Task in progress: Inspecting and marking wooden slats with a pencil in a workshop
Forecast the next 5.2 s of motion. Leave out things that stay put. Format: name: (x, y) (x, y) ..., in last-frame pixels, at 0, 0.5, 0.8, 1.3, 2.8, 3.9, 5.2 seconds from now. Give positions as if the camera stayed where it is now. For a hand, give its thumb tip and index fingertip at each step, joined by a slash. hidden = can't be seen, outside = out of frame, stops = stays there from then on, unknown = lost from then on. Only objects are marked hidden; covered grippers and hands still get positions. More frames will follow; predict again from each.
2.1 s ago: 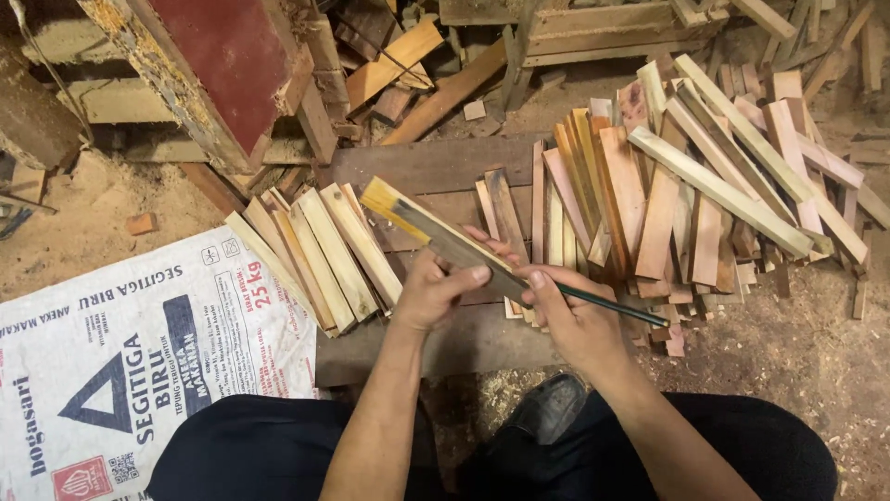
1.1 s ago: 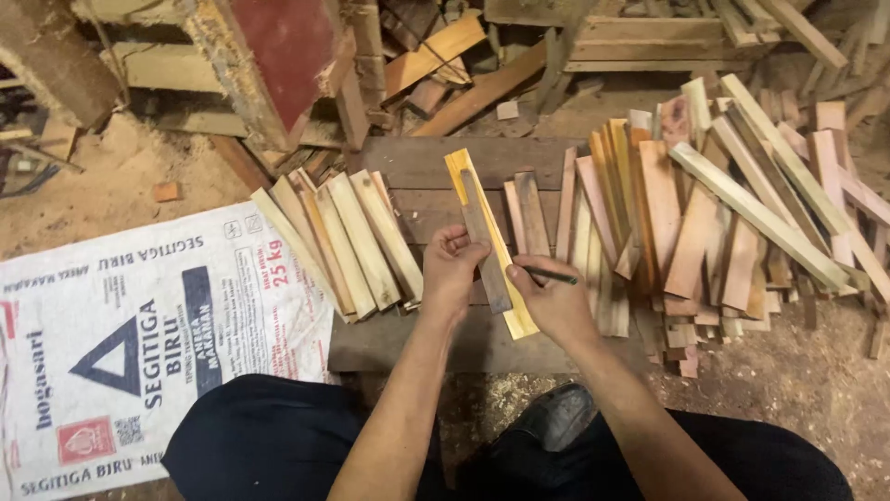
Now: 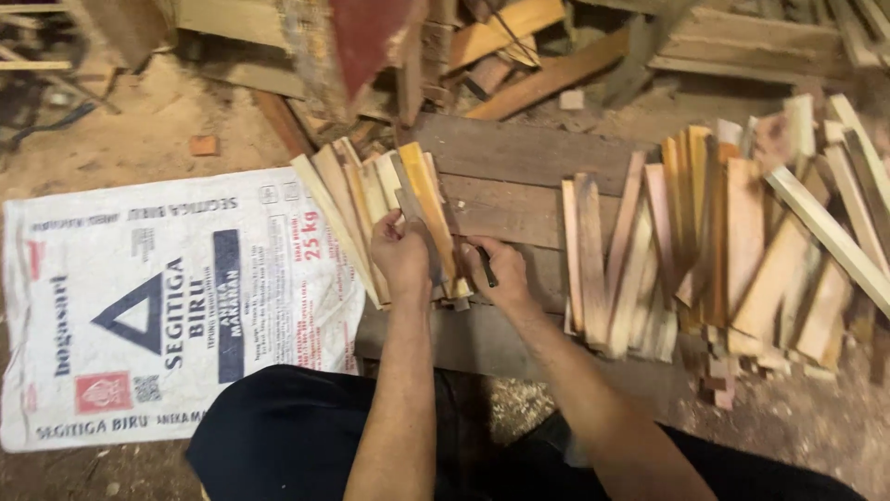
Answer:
dark green pencil: (485, 266) (592, 287) (541, 300) (578, 280) (695, 319) (678, 279) (677, 274)
metal ruler: (416, 223) (518, 240) (518, 250) (521, 252) (647, 253) (654, 315) (642, 315)
wide pinkish wooden slat: (572, 255) (572, 255) (572, 255) (597, 237) (579, 265) (598, 230) (584, 240)
dark-stained wooden slat: (591, 260) (613, 234) (599, 246) (684, 384) stops
left hand: (416, 223)/(400, 212) (515, 242)/(501, 217) (517, 247)/(505, 224) (523, 248)/(529, 233) (572, 259)/(552, 239) (566, 262)/(584, 269) (595, 266)/(581, 258)
right hand: (467, 248)/(468, 241) (574, 281)/(601, 275) (545, 294)/(558, 283) (575, 275)/(597, 276) (667, 267)/(643, 279) (630, 289)/(627, 280) (632, 277)/(620, 282)

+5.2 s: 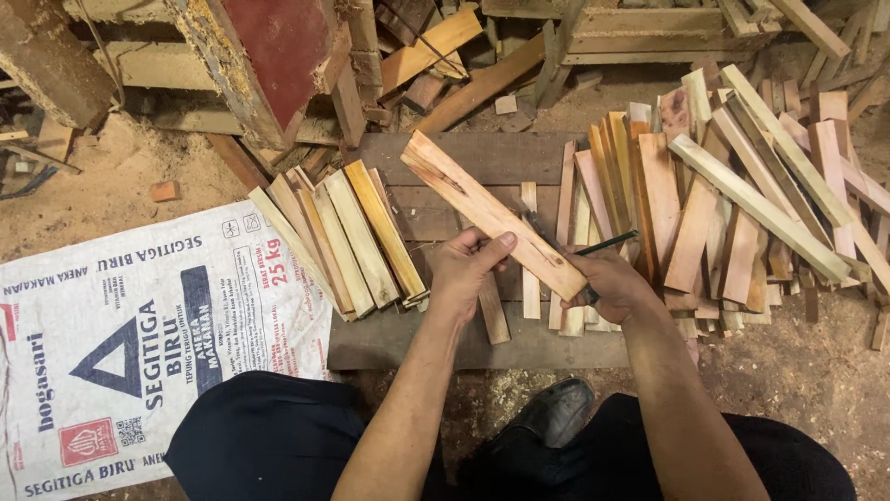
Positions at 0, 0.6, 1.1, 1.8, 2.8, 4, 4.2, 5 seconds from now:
dark green pencil: (605, 245) (592, 264) (556, 282) (549, 289) (622, 274) (579, 292) (651, 269) (613, 289)
metal ruler: (581, 287) (551, 199) (503, 232) (488, 241) (466, 234) (473, 236) (498, 251) (522, 259)
wide pinkish wooden slat: (494, 216) (446, 222) (459, 224) (462, 230) (454, 227) (452, 225) (481, 237) (502, 243)
left hand: (513, 240)/(505, 236) (470, 228)/(464, 198) (512, 254)/(504, 209) (525, 264)/(517, 225) (476, 240)/(471, 205) (485, 241)/(481, 210) (518, 260)/(514, 224) (565, 319)/(563, 300)
right hand: (566, 253)/(559, 260) (547, 252)/(570, 219) (523, 264)/(526, 233) (520, 272)/(520, 244) (580, 248)/(584, 208) (536, 278)/(540, 234) (603, 230)/(591, 201) (550, 249)/(531, 240)

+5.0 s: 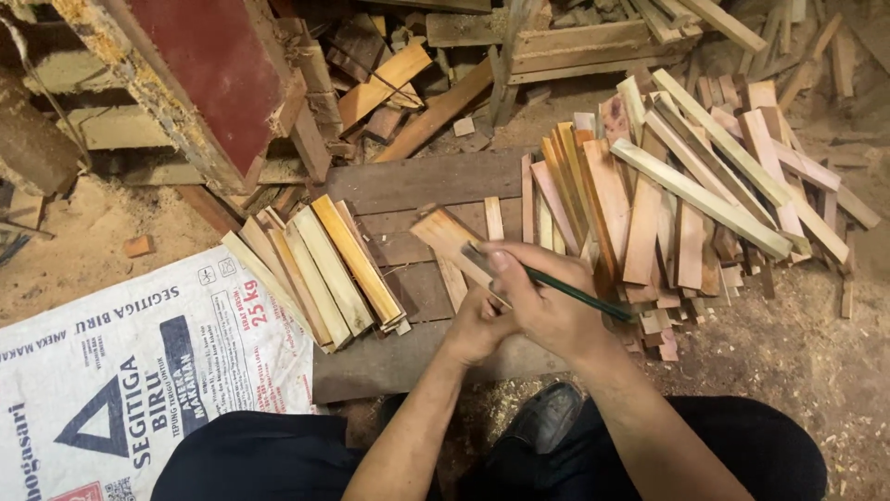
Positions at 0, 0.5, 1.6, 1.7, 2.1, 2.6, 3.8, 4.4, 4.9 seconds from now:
dark green pencil: (559, 285) (570, 294) (567, 300) (555, 288) (615, 306) (605, 301) (572, 298) (562, 313) (523, 284)
metal ruler: (487, 267) (471, 261) (473, 262) (476, 264) (434, 255) (433, 254) (493, 270) (450, 258) (423, 253)
wide pinkish wooden slat: (466, 253) (436, 244) (444, 247) (448, 250) (411, 245) (415, 241) (474, 249) (426, 247) (442, 249)
left hand: (532, 320)/(530, 302) (516, 305)/(513, 278) (509, 314)/(506, 286) (519, 321)/(517, 297) (442, 260)/(443, 229) (444, 262)/(446, 229) (531, 322)/(528, 308) (462, 268)/(459, 233) (447, 270)/(436, 252)
right hand: (498, 254)/(480, 247) (502, 257)/(482, 258) (495, 257)/(474, 255) (492, 247)/(471, 245) (547, 279)/(536, 284) (552, 262)/(540, 272) (519, 261)/(499, 257) (518, 285)/(518, 261) (485, 291)/(493, 280)

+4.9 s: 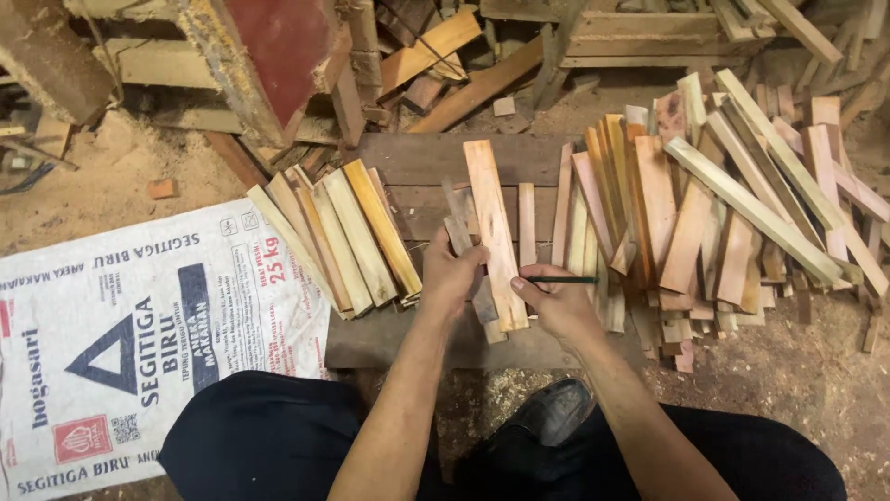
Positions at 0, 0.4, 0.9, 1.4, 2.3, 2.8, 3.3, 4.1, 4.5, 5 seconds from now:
dark green pencil: (559, 280) (482, 269) (423, 264) (506, 253) (528, 281) (536, 262) (555, 266) (551, 283) (584, 284) (701, 287)
metal ruler: (460, 237) (387, 231) (348, 236) (415, 239) (501, 225) (513, 224) (517, 257) (495, 242) (479, 234) (502, 248)
wide pinkish wooden slat: (495, 235) (408, 232) (350, 221) (390, 231) stops
pale cream wooden slat: (527, 241) (527, 241) (527, 241) (527, 241) (480, 228) (484, 232) (491, 218) (479, 227) (468, 220) (497, 236)
left hand: (484, 256)/(473, 236) (387, 234)/(371, 222) (345, 240)/(344, 232) (407, 233)/(403, 222) (489, 228)/(499, 228) (478, 236)/(497, 237) (516, 281)/(501, 257) (528, 256)/(511, 223) (492, 241)/(474, 207) (527, 256)/(508, 221)
right hand: (519, 282)/(527, 272) (442, 272)/(450, 263) (403, 258)/(405, 254) (478, 244)/(491, 269) (510, 300)/(524, 287) (519, 275)/(516, 283) (547, 273)/(542, 263) (551, 272)/(552, 252) (562, 263)/(572, 244) (714, 257)/(633, 226)

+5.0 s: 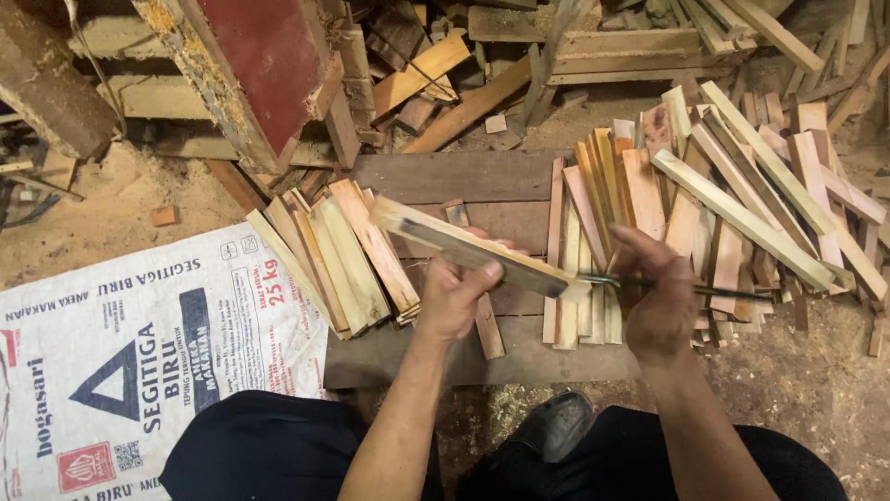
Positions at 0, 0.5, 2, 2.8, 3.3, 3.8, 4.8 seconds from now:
dark green pencil: (674, 288) (604, 306) (613, 323) (630, 320) (658, 319) (658, 291) (434, 288)
metal ruler: (481, 257) (505, 272) (500, 268) (450, 248) (516, 274) (524, 288) (334, 267)
pale cream wooden slat: (477, 246) (488, 253) (487, 248) (452, 238) (514, 260) (518, 279) (389, 260)
left hand: (505, 265)/(487, 231) (548, 311)/(545, 299) (539, 302)/(531, 277) (459, 252)/(444, 221) (521, 312)/(520, 279) (536, 310)/(536, 278) (326, 259)/(323, 255)
right hand: (684, 258)/(608, 231) (543, 269)/(531, 271) (547, 278)/(533, 273) (571, 286)/(559, 285) (592, 278)/(573, 277) (610, 239)/(595, 243) (394, 290)/(408, 277)

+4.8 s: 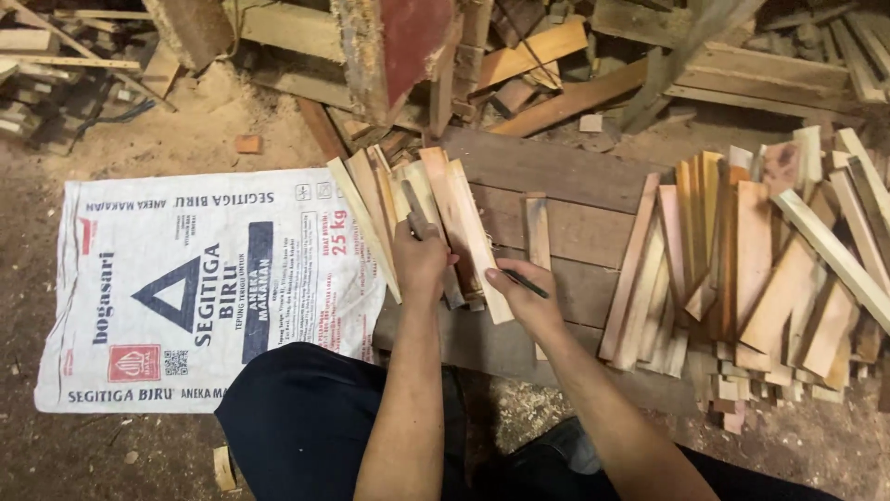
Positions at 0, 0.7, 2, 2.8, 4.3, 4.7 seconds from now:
dark green pencil: (524, 283) (520, 280) (622, 290) (603, 311) (647, 301) (636, 313)
metal ruler: (428, 237) (462, 235) (519, 252) hidden (525, 258) (525, 258)
dark-stained wooden slat: (540, 255) (540, 255) (540, 255) (558, 255) (598, 214) (590, 194)
pale cream wooden slat: (478, 242) (459, 214) stops
long narrow pink wooden slat: (629, 266) (629, 266) (643, 240) (549, 227) (579, 253) (553, 239)
left hand: (426, 227)/(418, 222) (461, 226)/(449, 212) (526, 276)/(507, 252) (556, 255)/(553, 243) (602, 287)/(594, 268) (580, 279)/(574, 256)
right hand: (485, 275)/(498, 265) (488, 256)/(488, 251) (606, 306)/(634, 308) (577, 321)/(599, 319) (617, 301)/(620, 299) (606, 302)/(623, 281)

